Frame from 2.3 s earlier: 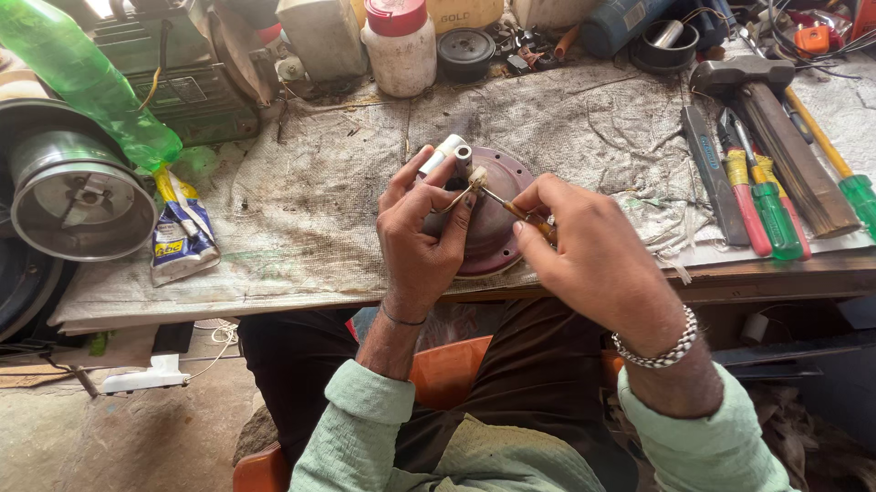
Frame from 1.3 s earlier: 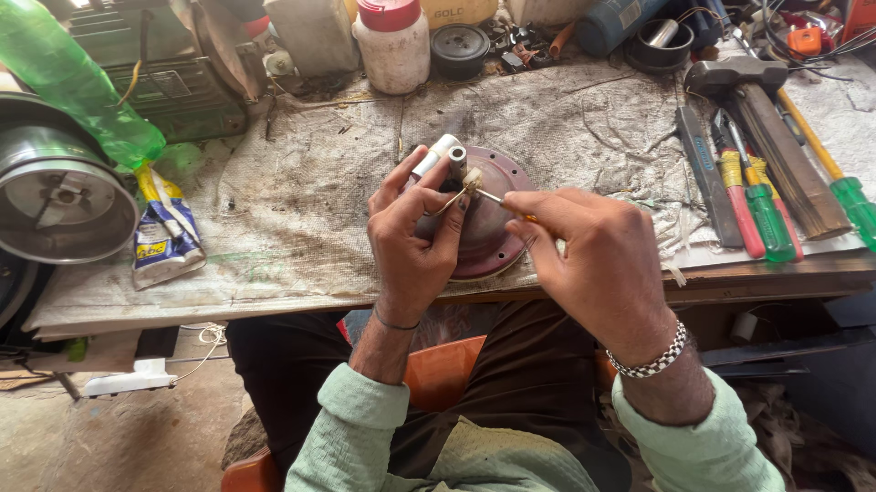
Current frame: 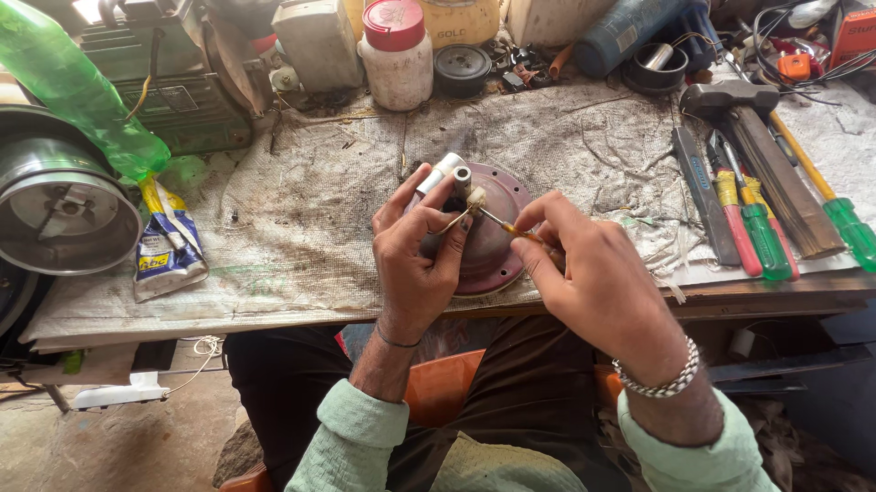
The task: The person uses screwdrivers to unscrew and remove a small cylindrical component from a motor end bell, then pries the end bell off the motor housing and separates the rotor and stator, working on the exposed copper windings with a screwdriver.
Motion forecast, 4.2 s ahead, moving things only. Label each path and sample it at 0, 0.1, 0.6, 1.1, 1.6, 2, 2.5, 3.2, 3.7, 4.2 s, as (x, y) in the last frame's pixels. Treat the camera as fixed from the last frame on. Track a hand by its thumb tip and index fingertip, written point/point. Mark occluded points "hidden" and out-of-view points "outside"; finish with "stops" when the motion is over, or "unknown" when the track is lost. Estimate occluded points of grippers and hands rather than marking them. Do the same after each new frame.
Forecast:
small white cylindrical capacitor with bracket: (441, 174) (438, 174) (444, 173) (442, 171) (451, 172) (450, 172) (480, 172) stops
small orange-handled screwdriver: (520, 232) (525, 233) (525, 230) (537, 232) (537, 231) (553, 221) (523, 235) stops
left hand: (465, 221)/(458, 228) (464, 221)/(457, 228) (465, 222)/(457, 229) (457, 217)/(443, 230) (407, 193)/(399, 193) (399, 197)/(382, 200) (474, 227)/(428, 172) (471, 208)/(439, 172) (467, 205)/(434, 177) (465, 209)/(424, 174)
right hand: (517, 243)/(524, 226) (518, 241)/(519, 218) (523, 238)/(531, 226) (522, 242)/(526, 222) (524, 246)/(531, 223) (544, 233)/(553, 209) (517, 248)/(517, 224) (513, 236)/(515, 218) stops

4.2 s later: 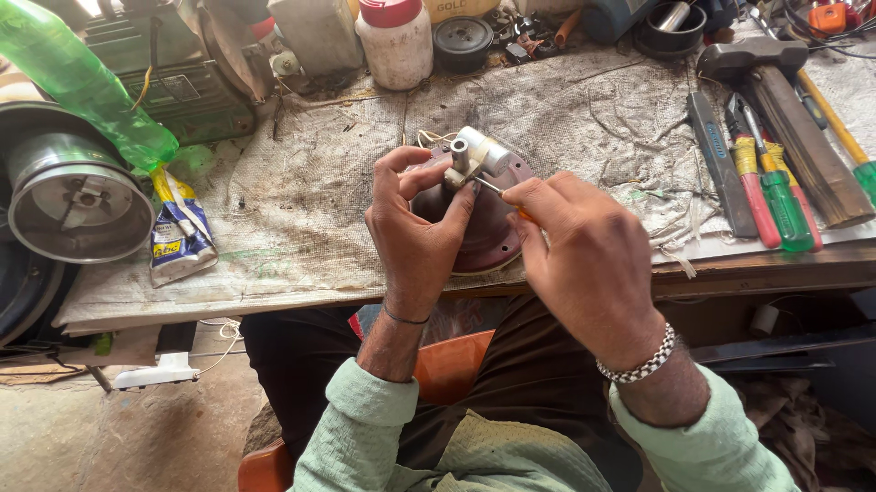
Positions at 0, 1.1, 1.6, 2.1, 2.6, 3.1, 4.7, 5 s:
small white cylindrical capacitor with bracket: (483, 150) (484, 152) (486, 153) (487, 153) (491, 156) (496, 184) (327, 189) (327, 189)
small orange-handled screwdriver: (520, 209) (521, 208) (522, 210) (521, 210) (517, 212) (560, 211) (578, 156) (582, 165)
left hand: (469, 189)/(426, 155) (467, 188)/(425, 155) (473, 189)/(429, 161) (471, 188)/(429, 163) (470, 189)/(433, 166) (467, 213)/(454, 179) (722, 486)/(755, 451) unknown
right hand: (516, 216)/(516, 196) (516, 223)/(517, 196) (522, 225)/(514, 198) (520, 222)/(523, 200) (524, 226)/(526, 210) (568, 233)/(571, 202) (584, 186)/(590, 152) (685, 166)/(703, 130)

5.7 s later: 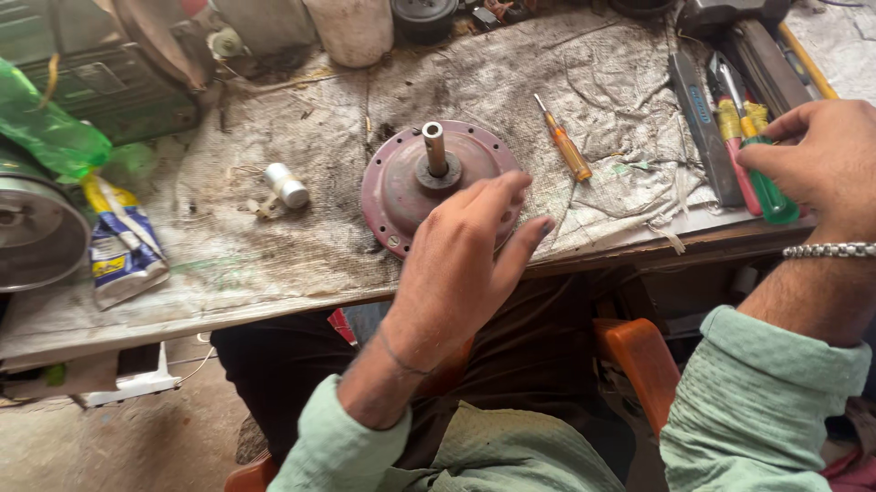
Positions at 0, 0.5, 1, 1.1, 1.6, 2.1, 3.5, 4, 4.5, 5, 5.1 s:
green screwdriver handle: (769, 189) (536, 181) (513, 218) (489, 200) (475, 203) (480, 210) (474, 223) (462, 228) (465, 221) (613, 37) (579, 46)
screwdriver shaft with yellow sleeve: (735, 98) (590, 60) (659, 105) (649, 82) (589, 135) (581, 148) (546, 192) (531, 204) (526, 189) (521, 171) (509, 173)
left hand: (550, 226)/(529, 178) (554, 196)/(545, 145) (523, 227)/(515, 173) (511, 205)/(499, 152) (488, 204)/(484, 147) (490, 219)/(494, 164) (498, 231)/(492, 191) (487, 232)/(488, 206) (509, 217)/(466, 168) (501, 221)/(504, 128) (502, 220)/(512, 126)
right hand: (740, 154)/(772, 135) (570, 123)/(548, 129) (686, 48)/(665, 45) (650, 95)/(637, 75) (637, 121)/(595, 117) (634, 130)/(576, 132) (573, 187)/(572, 165) (558, 192)/(556, 175) (507, 210)/(484, 169) (572, 130)/outside (561, 131)/outside

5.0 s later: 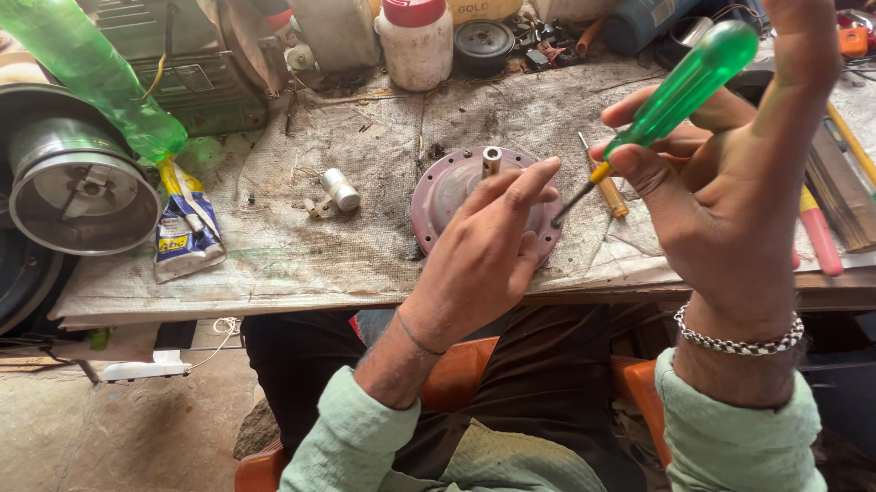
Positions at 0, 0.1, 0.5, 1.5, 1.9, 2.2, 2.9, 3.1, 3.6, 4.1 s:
green screwdriver handle: (684, 87) (661, 92) (667, 87) (670, 119) (671, 104) (678, 101) (663, 117) (673, 120) (670, 119) (617, 133)
screwdriver shaft with yellow sleeve: (582, 193) (576, 195) (582, 186) (580, 203) (583, 192) (587, 190) (585, 195) (590, 196) (580, 203) (570, 207)
left hand: (534, 245)/(551, 158) (535, 244)/(558, 157) (535, 244)/(556, 154) (564, 226)/(567, 149) (561, 224)/(562, 151) (561, 224)/(563, 153) (560, 225)/(569, 158) (564, 206)/(515, 163) (540, 197)/(442, 126) (542, 205)/(444, 127)
right hand: (615, 167)/(739, 54) (605, 167)/(714, 49) (613, 151)/(718, 35) (715, 67)/(654, 140) (750, 50)/(665, 108) (762, 60)/(677, 103) (721, 68)/(678, 111) (735, 67)/(692, 114) (708, 67)/(679, 128) (609, 132)/(624, 77)

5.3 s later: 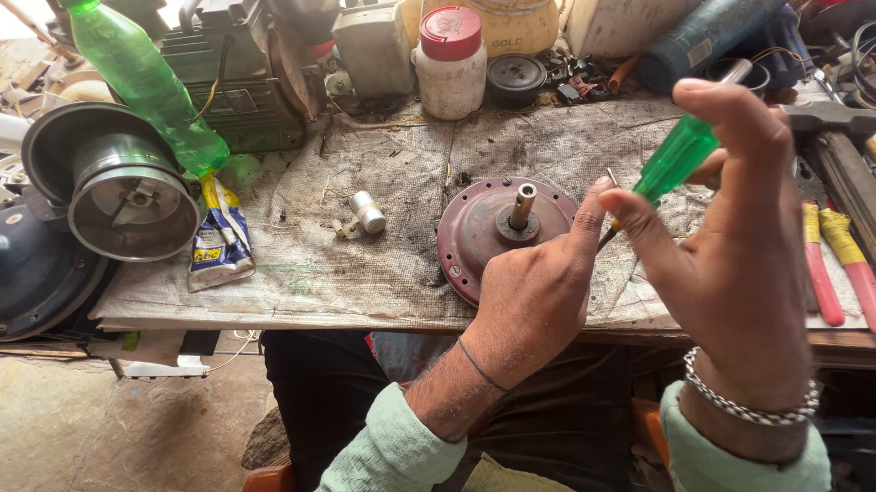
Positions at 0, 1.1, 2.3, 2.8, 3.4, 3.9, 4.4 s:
green screwdriver handle: (676, 159) (696, 156) (805, 125) (791, 128) (735, 154) (714, 160) (682, 182)
screwdriver shaft with yellow sleeve: (608, 236) (614, 232) (667, 206) (649, 216) (609, 249) (603, 258) (593, 263)
round maroon motor housing with shaft: (512, 242) (511, 243) (510, 246) (509, 246) (535, 244) (541, 237) (536, 235)
left hand: (575, 269)/(594, 174) (566, 271)/(593, 183) (374, 247)/(371, 208) (458, 306)/(444, 197) (537, 337)/(502, 200) (600, 308)/(576, 274) (589, 300)/(574, 283)
right hand: (614, 196)/(702, 83) (662, 200)/(748, 86) (744, 155)/(750, 125) (721, 170)/(752, 115) (675, 203)/(682, 183) (654, 219)/(741, 107) (627, 229)/(718, 120)

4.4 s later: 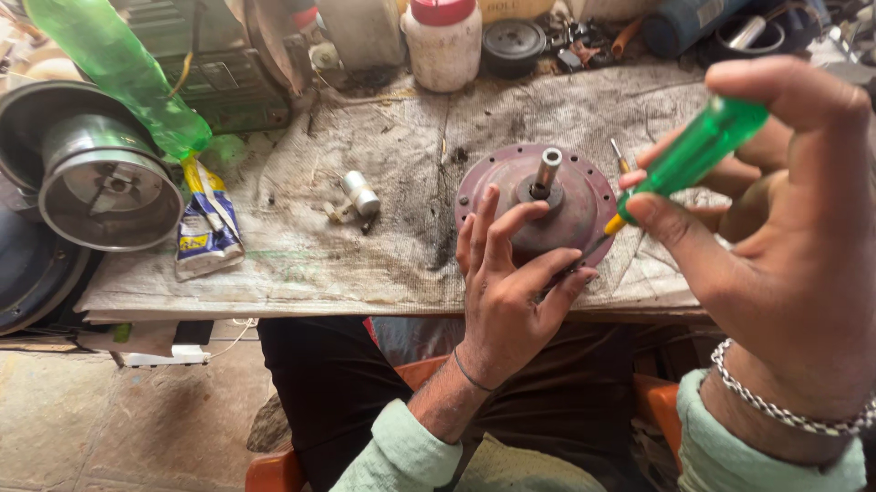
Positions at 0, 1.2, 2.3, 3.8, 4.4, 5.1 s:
green screwdriver handle: (693, 153) (688, 218) (704, 228) (634, 199) stops
screwdriver shaft with yellow sleeve: (597, 242) (586, 267) (590, 270) (582, 256) stops
left hand: (590, 279)/(575, 262) (579, 279)/(572, 274) (594, 301)/(511, 189) (566, 284)/(560, 223) (564, 287)/(572, 229) (563, 286)/(571, 232)
right hand: (632, 205)/(735, 83) (757, 181)/(686, 204) (764, 194)/(695, 228) (586, 240)/(636, 129) (596, 233)/(645, 135) (598, 244)/(638, 133)

